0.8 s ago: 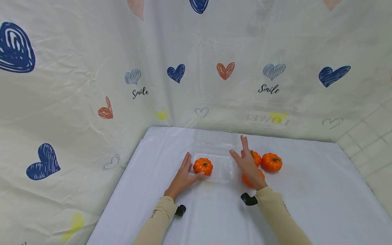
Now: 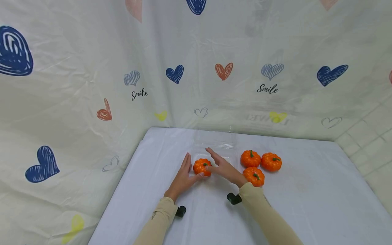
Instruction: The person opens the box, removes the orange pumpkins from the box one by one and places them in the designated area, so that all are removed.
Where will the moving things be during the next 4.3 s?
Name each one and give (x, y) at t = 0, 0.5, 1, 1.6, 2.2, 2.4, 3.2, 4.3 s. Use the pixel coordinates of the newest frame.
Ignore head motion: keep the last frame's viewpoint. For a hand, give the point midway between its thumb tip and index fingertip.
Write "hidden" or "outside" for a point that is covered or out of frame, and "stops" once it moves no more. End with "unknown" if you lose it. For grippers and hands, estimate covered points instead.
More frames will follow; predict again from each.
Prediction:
small orange pumpkin: (202, 167) (203, 167) (203, 167) (207, 160) (218, 157) (223, 156) (252, 159) (274, 171)
right hand: (211, 157) (208, 164) (208, 166) (213, 158) (224, 155) (230, 154) (260, 155) (283, 167)

